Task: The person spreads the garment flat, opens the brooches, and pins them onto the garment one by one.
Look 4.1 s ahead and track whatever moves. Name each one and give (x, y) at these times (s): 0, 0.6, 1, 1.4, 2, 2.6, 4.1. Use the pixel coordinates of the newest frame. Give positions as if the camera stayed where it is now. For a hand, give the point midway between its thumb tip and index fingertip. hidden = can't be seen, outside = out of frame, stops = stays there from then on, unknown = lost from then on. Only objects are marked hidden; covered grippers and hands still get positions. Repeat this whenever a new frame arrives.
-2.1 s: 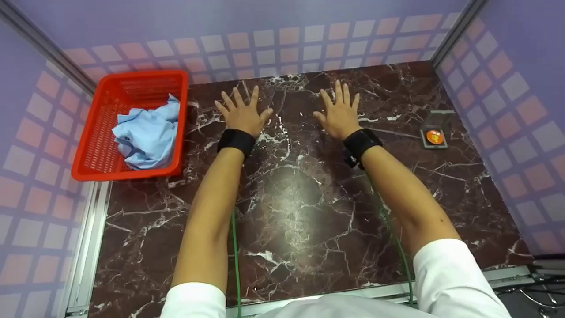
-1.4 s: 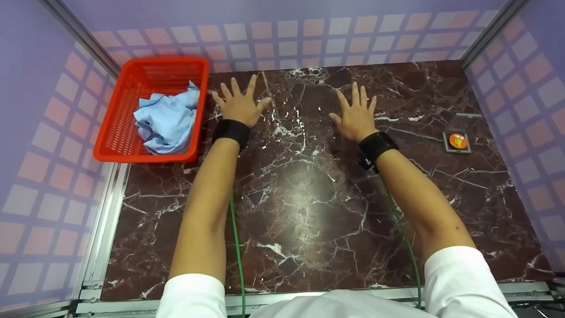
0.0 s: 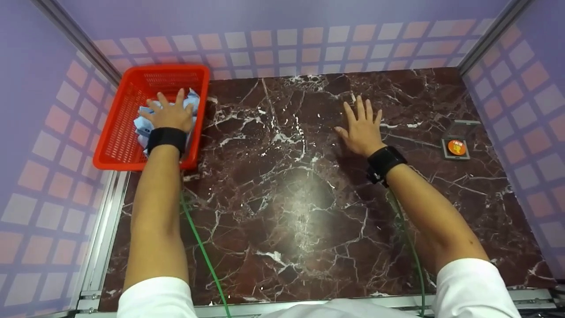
light blue shirt: (165, 124) (165, 124) (165, 124) (178, 120) (182, 119) (183, 121) (207, 65)
left hand: (185, 91) (177, 108) (182, 118) (184, 122) (178, 122) (168, 117) (179, 68)

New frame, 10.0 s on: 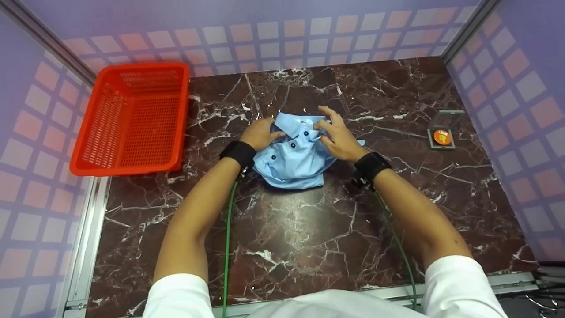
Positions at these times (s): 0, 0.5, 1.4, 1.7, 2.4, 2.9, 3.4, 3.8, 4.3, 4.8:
light blue shirt: (297, 151) (294, 151) (297, 149) (296, 148) (301, 145) (297, 148) (296, 146) (298, 136) (297, 129) (294, 126)
left hand: (277, 124) (277, 124) (269, 116) (267, 116) (262, 126) (255, 116) (253, 119) (251, 110) (246, 97) (245, 101)
right hand: (316, 131) (323, 129) (325, 118) (326, 114) (334, 105) (337, 104) (332, 111) (334, 108) (337, 94) (344, 103)

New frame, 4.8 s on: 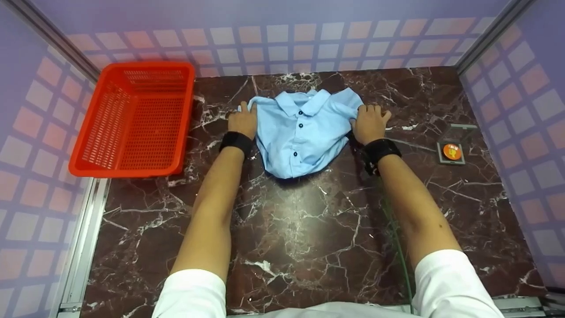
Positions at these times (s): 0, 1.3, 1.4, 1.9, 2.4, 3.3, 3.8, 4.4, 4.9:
left hand: (250, 105) (304, 118) (303, 117) (298, 117) unknown
right hand: (352, 111) (352, 132) (352, 133) (355, 141) (341, 139) (346, 151) (354, 129) (334, 129) (334, 137)

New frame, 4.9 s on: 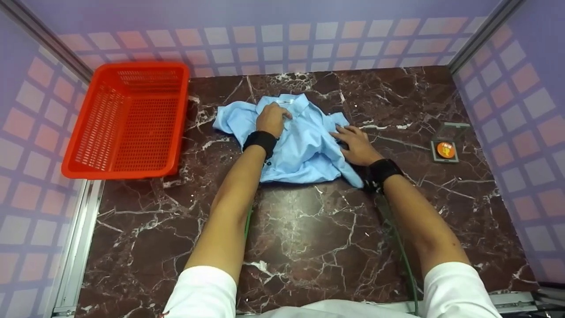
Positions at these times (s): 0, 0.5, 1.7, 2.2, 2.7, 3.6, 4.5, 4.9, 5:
left hand: (284, 113) (287, 107) (271, 104) (245, 104) (240, 110) (246, 118) (227, 110) (221, 106) (218, 105)
right hand: (330, 136) (328, 158) (338, 150) (347, 139) (367, 134) (351, 114) (304, 131) (306, 132) unknown

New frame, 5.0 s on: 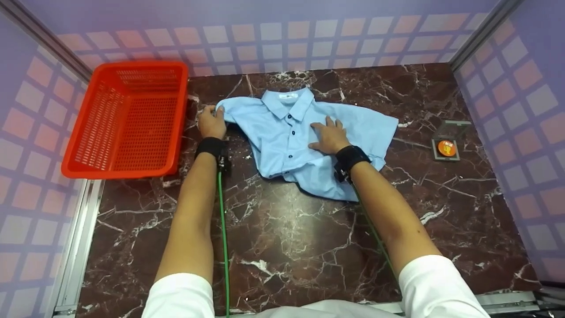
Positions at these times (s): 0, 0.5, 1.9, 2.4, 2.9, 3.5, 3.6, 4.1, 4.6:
left hand: (217, 104) (211, 98) (214, 121) (209, 120) (211, 123) (231, 145) (231, 145) (226, 153) (223, 156)

